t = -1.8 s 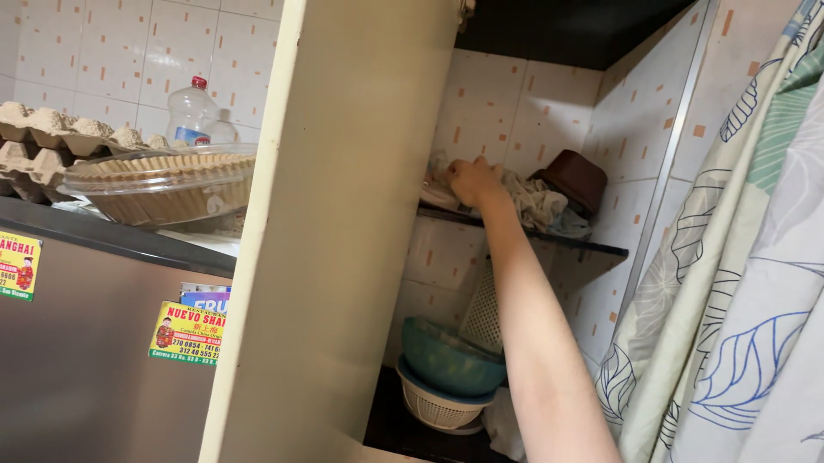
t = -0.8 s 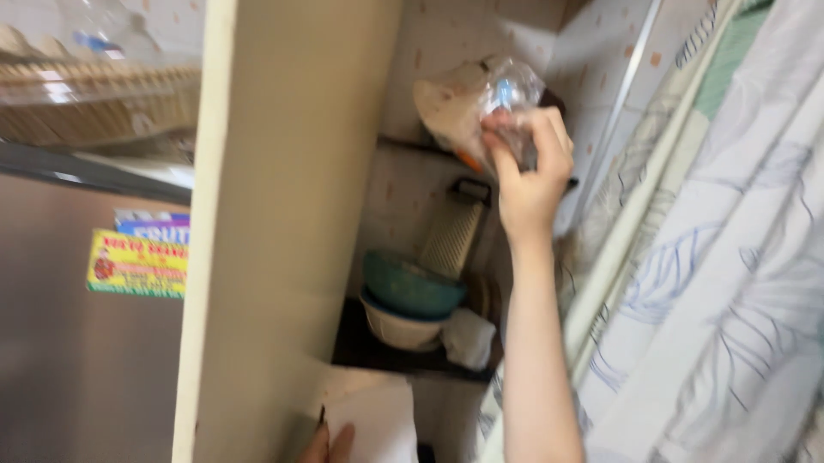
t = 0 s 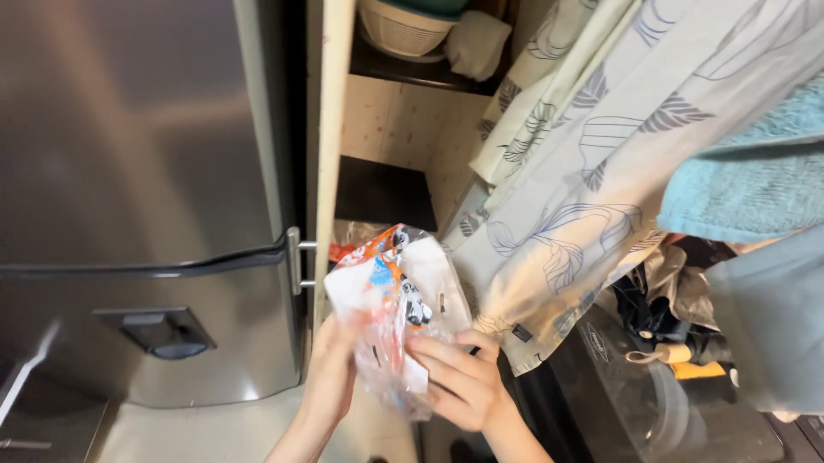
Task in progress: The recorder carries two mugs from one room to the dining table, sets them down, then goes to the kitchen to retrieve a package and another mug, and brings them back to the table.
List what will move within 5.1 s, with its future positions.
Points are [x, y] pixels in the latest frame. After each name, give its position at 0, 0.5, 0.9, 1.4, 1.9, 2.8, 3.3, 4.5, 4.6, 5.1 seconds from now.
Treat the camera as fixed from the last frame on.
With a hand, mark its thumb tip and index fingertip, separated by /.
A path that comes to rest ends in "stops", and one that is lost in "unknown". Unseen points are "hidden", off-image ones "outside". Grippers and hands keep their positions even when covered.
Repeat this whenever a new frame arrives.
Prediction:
plastic napkin package with orange and blue print: [393, 315] [141, 385] [212, 347] [340, 304] [381, 232] [352, 176] [265, 286] hidden hidden hidden
tall cream cupboard door: [330, 154] [330, 154] [371, 142] [428, 150] [422, 78] [362, 105] [362, 105] hidden hidden hidden
left hand: [354, 317]/[370, 296] [88, 422]/[86, 390] [165, 372]/[167, 345] [311, 304]/[316, 292] [357, 227]/[360, 219] [335, 174]/[314, 168] [233, 289]/[213, 283] unknown
right hand: [421, 394]/[429, 383] [203, 325]/[180, 302] [285, 253]/[288, 223] [441, 216]/[417, 194] [442, 151]/[435, 137] [364, 169]/[360, 162] [288, 265]/[257, 283] unknown

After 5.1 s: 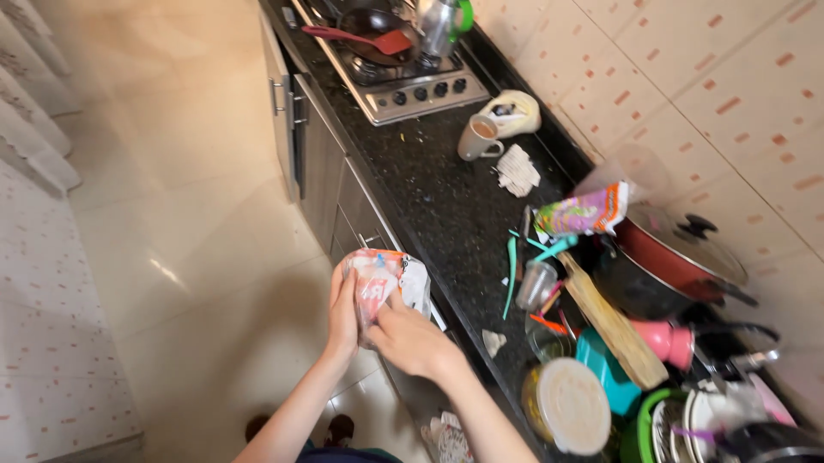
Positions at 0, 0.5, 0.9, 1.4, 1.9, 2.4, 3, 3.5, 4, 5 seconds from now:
plastic napkin package with orange and blue print: [384, 286] [335, 210] [310, 146] [297, 128] [358, 127] [415, 118] [419, 122] [420, 127] [423, 128] [415, 133]
grey mug of hot chocolate: [478, 138] [478, 138] [478, 138] [478, 138] [478, 138] [479, 153] [478, 165] [476, 153] [476, 151] [478, 138]
left hand: [350, 270]/[360, 256] [303, 208]/[314, 195] [315, 163]/[306, 140] [306, 144]/[298, 124] [341, 118]/[347, 119] [390, 107]/[405, 115] [394, 111]/[406, 119] [397, 116]/[408, 124] [401, 117]/[411, 126] [381, 93]/[383, 91]
right hand: [374, 330]/[380, 313] [352, 231]/[350, 216] [320, 159]/[341, 146] [318, 127]/[340, 134] [438, 118]/[432, 117] [515, 160]/[507, 159] [502, 166]/[499, 165] [505, 153]/[495, 168] [500, 157]/[493, 170] [435, 80]/[434, 78]

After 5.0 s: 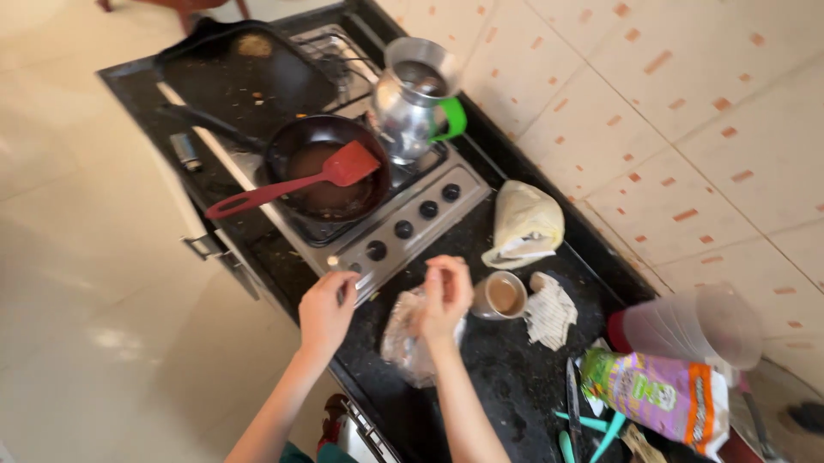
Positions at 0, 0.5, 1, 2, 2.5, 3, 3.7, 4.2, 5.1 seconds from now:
grey cabinet door with steel bar handle: [187, 212] [187, 212] [181, 210] [118, 180] [104, 182] [168, 217] [161, 236] [162, 213] [187, 212]
left hand: [353, 283]/[355, 275] [183, 263]/[168, 243] [203, 277]/[195, 250] [40, 218]/[24, 179] [13, 198]/[17, 175] [7, 208]/[21, 207] [108, 283]/[96, 259] [160, 291]/[144, 254] [274, 321]/[274, 332]
right hand: [434, 268]/[432, 264] [176, 262]/[173, 258] [147, 229]/[150, 215] [199, 220]/[206, 206] [270, 183]/[279, 172] [288, 171]/[292, 167] [190, 242]/[201, 235] [66, 184]/[87, 160] [204, 212]/[204, 198]

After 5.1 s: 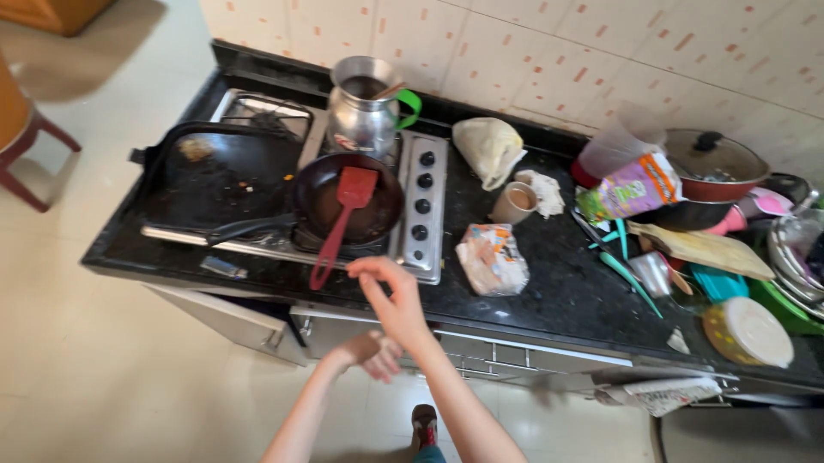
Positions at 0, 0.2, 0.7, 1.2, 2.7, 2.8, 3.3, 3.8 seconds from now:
plastic napkin package with orange and blue print: [492, 258] [492, 258] [497, 258] [485, 250] [293, 363] [242, 404] outside outside
grey mug of hot chocolate: [515, 202] [515, 202] [515, 202] [519, 200] [380, 243] [333, 264] [85, 349] outside
left hand: [390, 339]/[390, 350] [438, 285]/[434, 285] [479, 261]/[441, 253] [461, 258]/[450, 250] [245, 379]/[243, 358] [197, 418]/[199, 394] outside outside
right hand: [363, 277]/[353, 270] [470, 239]/[462, 233] [548, 198]/[544, 195] [536, 193]/[529, 200] [414, 213]/[424, 238] [371, 226]/[385, 252] [150, 289]/[192, 311] outside

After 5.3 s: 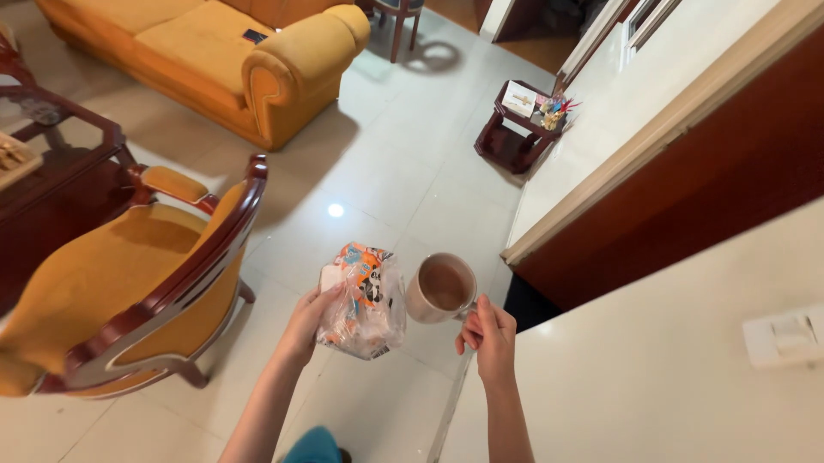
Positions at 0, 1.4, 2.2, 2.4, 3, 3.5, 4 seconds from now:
plastic napkin package with orange and blue print: [362, 301] [439, 47] outside outside outside outside outside
grey mug of hot chocolate: [440, 288] [489, 3] outside outside outside outside outside
left hand: [335, 288]/[345, 287] [429, 36]/[432, 40] outside outside outside outside outside
right hand: [485, 296]/[483, 332] outside/[509, 17] outside outside outside outside outside

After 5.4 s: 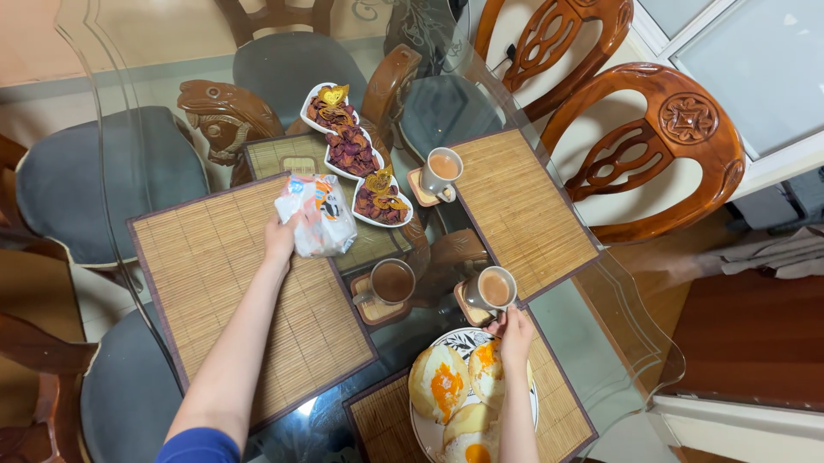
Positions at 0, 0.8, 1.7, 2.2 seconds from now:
left hand: [296, 214]/[295, 209] [304, 304]/[273, 267] outside outside
right hand: [513, 306]/[505, 323] [505, 355]/[504, 352] outside unknown

